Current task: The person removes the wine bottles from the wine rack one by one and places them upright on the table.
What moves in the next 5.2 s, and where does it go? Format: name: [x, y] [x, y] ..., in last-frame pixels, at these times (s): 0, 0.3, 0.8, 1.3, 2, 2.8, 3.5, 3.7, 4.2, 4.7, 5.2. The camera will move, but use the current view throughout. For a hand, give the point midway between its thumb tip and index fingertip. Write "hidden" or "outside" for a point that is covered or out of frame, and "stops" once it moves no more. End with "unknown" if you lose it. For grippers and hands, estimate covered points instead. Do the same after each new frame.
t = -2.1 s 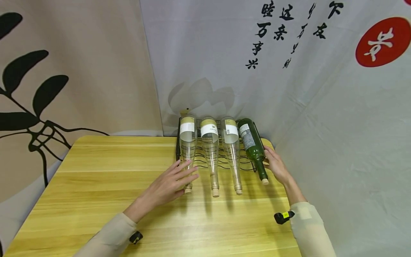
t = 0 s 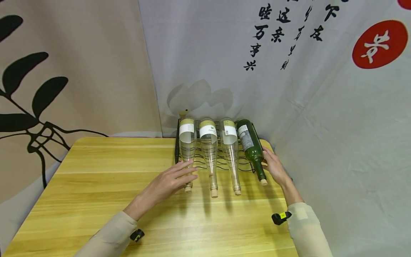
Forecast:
clear corked wine bottle with white label: [187, 146] [187, 147] [187, 148] [186, 146] [186, 140] [186, 134] [187, 130] [187, 128] [185, 126] [182, 123] [181, 122]
left hand: [187, 180] [187, 181] [188, 182] [187, 176] [185, 163] [185, 147] [185, 134] [184, 131] [183, 122] [178, 114] [177, 110]

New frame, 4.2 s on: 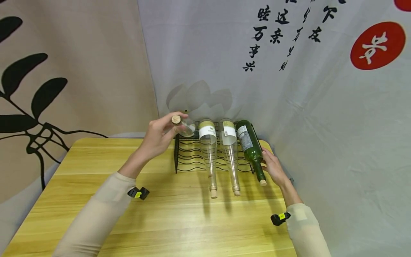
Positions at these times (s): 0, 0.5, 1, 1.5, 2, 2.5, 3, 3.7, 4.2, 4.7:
clear corked wine bottle with white label: [184, 126] [181, 124] [181, 122] [180, 122] [178, 121] [175, 119] [171, 121] [165, 127] [162, 133] [158, 144]
left hand: [182, 122] [178, 115] [176, 110] [173, 110] [169, 108] [162, 105] [155, 106] [144, 110] [134, 114] [131, 125]

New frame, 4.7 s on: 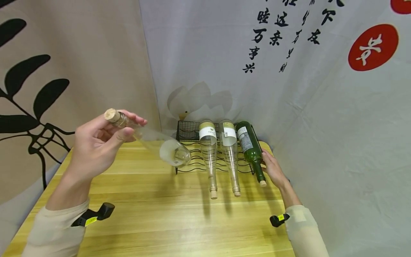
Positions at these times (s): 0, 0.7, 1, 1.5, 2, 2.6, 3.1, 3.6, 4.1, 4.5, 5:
clear corked wine bottle with white label: [159, 144] [157, 168] [155, 177] [155, 188] [153, 193] [154, 192] [155, 191] [156, 191] [155, 190] [154, 189] [150, 185]
left hand: [133, 125] [139, 148] [141, 156] [145, 167] [148, 170] [152, 168] [154, 167] [154, 168] [154, 167] [153, 164] [148, 160]

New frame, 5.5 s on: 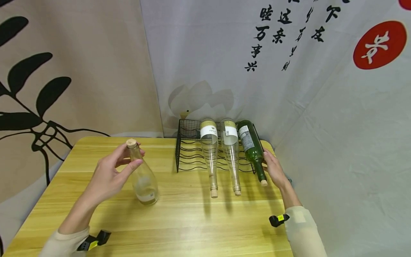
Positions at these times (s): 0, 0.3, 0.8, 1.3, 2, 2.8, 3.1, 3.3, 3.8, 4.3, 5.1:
clear corked wine bottle with white label: [143, 179] [139, 176] [133, 172] [127, 169] [115, 162] [111, 152] [111, 149] [111, 148] [110, 143] [109, 141] [108, 139]
left hand: [139, 154] [134, 151] [128, 147] [120, 143] [106, 136] [102, 126] [101, 124] [101, 122] [102, 118] [101, 113] [99, 110]

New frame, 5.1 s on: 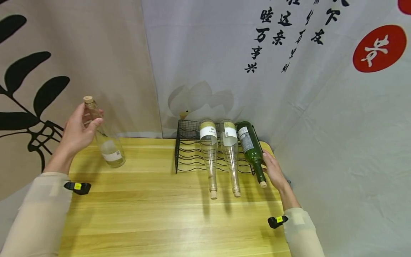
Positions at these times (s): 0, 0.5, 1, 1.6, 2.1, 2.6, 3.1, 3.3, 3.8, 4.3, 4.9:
left hand: [98, 110] [98, 110] [97, 110] [94, 109] [90, 113] [88, 119] [104, 127] [115, 131] [143, 146] [167, 161] [189, 173]

